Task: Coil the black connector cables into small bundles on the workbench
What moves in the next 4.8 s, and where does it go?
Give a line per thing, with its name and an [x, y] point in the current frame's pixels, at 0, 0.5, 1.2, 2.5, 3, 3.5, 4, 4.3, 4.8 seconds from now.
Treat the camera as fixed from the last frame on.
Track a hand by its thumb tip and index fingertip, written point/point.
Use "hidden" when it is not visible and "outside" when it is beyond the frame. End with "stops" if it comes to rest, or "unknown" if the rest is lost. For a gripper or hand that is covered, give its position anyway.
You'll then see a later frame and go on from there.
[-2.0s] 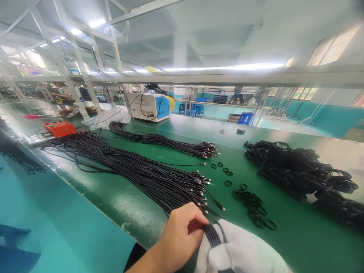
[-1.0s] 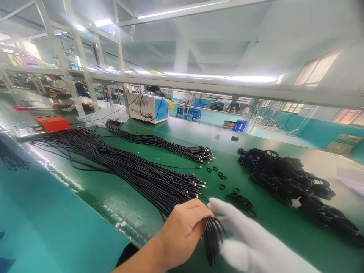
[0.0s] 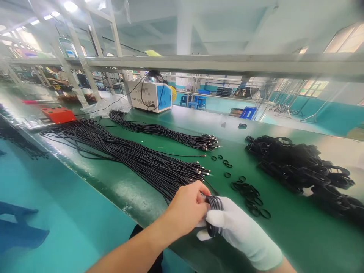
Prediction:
black connector cable: [214, 212] [214, 209] [215, 218] [238, 198] [234, 200] [218, 207] [238, 209] [245, 209] [232, 196]
left hand: [205, 206]/[209, 198] [202, 210]/[205, 202] [204, 205]/[216, 206] [215, 190]/[213, 199] [206, 223]/[208, 222] [225, 233]/[226, 200] [208, 209]/[212, 218] [225, 200]/[221, 192] [223, 181]/[223, 175]
right hand: [207, 217]/[196, 210] [207, 204]/[200, 209] [207, 218]/[202, 221] [240, 203]/[224, 195] [229, 217]/[222, 197] [208, 219]/[211, 184] [228, 231]/[222, 201] [253, 233]/[228, 199] [221, 206]/[219, 187]

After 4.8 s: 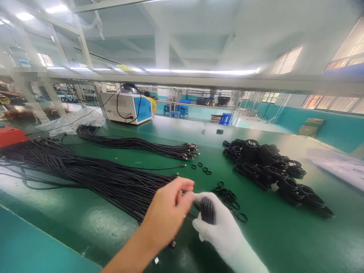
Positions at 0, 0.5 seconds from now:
black connector cable: [207, 211] [198, 215]
left hand: [195, 197]/[197, 189] [185, 205]/[202, 193]

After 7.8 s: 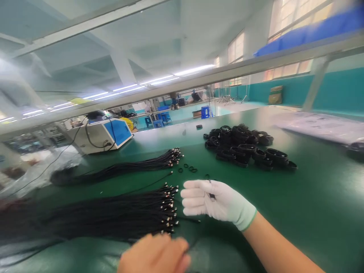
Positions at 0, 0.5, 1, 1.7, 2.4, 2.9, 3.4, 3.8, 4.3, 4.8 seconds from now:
black connector cable: [204, 224] [195, 226] [195, 213] [196, 214] [193, 220] [176, 271] [178, 239] [194, 211] [183, 251] [187, 260]
right hand: [200, 183]/[190, 188] [189, 217]/[170, 221] [190, 201]/[180, 201] [187, 203]/[189, 205] [184, 211]/[181, 209] outside [178, 225]/[166, 215] [189, 196]/[182, 189] [177, 248]/[166, 249] [179, 244]/[168, 258]

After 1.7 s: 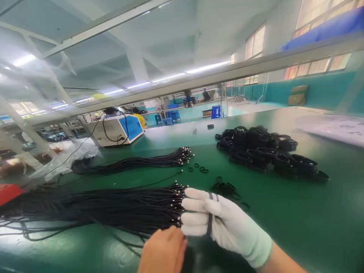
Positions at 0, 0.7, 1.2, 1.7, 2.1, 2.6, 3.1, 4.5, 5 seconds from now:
black connector cable: [211, 216] [208, 222] outside [194, 241] [208, 213] [197, 254] [201, 263] [199, 262] outside
left hand: [179, 237]/[183, 242] [177, 230]/[181, 235] [180, 262]/[175, 266] unknown
right hand: [206, 204]/[206, 206] [202, 212]/[198, 210] outside [194, 226]/[180, 213] [203, 196]/[196, 188] [191, 250]/[178, 248] [194, 245]/[181, 258] outside unknown

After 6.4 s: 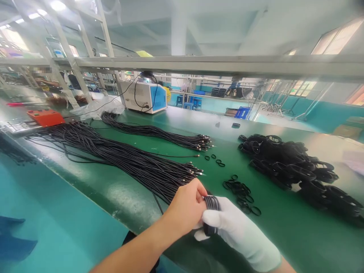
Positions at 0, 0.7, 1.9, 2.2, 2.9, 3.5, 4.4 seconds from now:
black connector cable: [211, 213] [259, 186] [245, 198] [233, 187] [217, 199] [242, 207] [219, 192]
left hand: [207, 203]/[206, 200] [207, 177]/[206, 176] unknown
right hand: [204, 217]/[195, 214] [250, 180]/[239, 177] [247, 221]/[228, 202] [228, 202]/[221, 184] [210, 205]/[208, 184] [254, 225]/[225, 196] [217, 197]/[211, 182]

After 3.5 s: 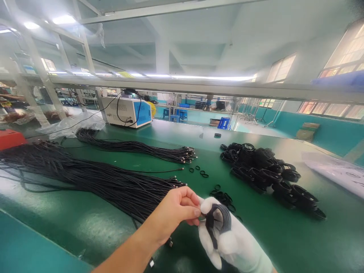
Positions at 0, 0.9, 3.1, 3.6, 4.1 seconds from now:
black connector cable: [218, 222] [200, 208] hidden hidden hidden
black connector cable: hidden hidden [114, 193] [180, 214] [204, 213]
left hand: [203, 212]/[199, 206] [197, 194]/[196, 193] [109, 194]/[116, 194] [158, 203]/[167, 189] [194, 199]/[202, 206]
right hand: [225, 241]/[203, 212] [196, 215]/[193, 198] unknown

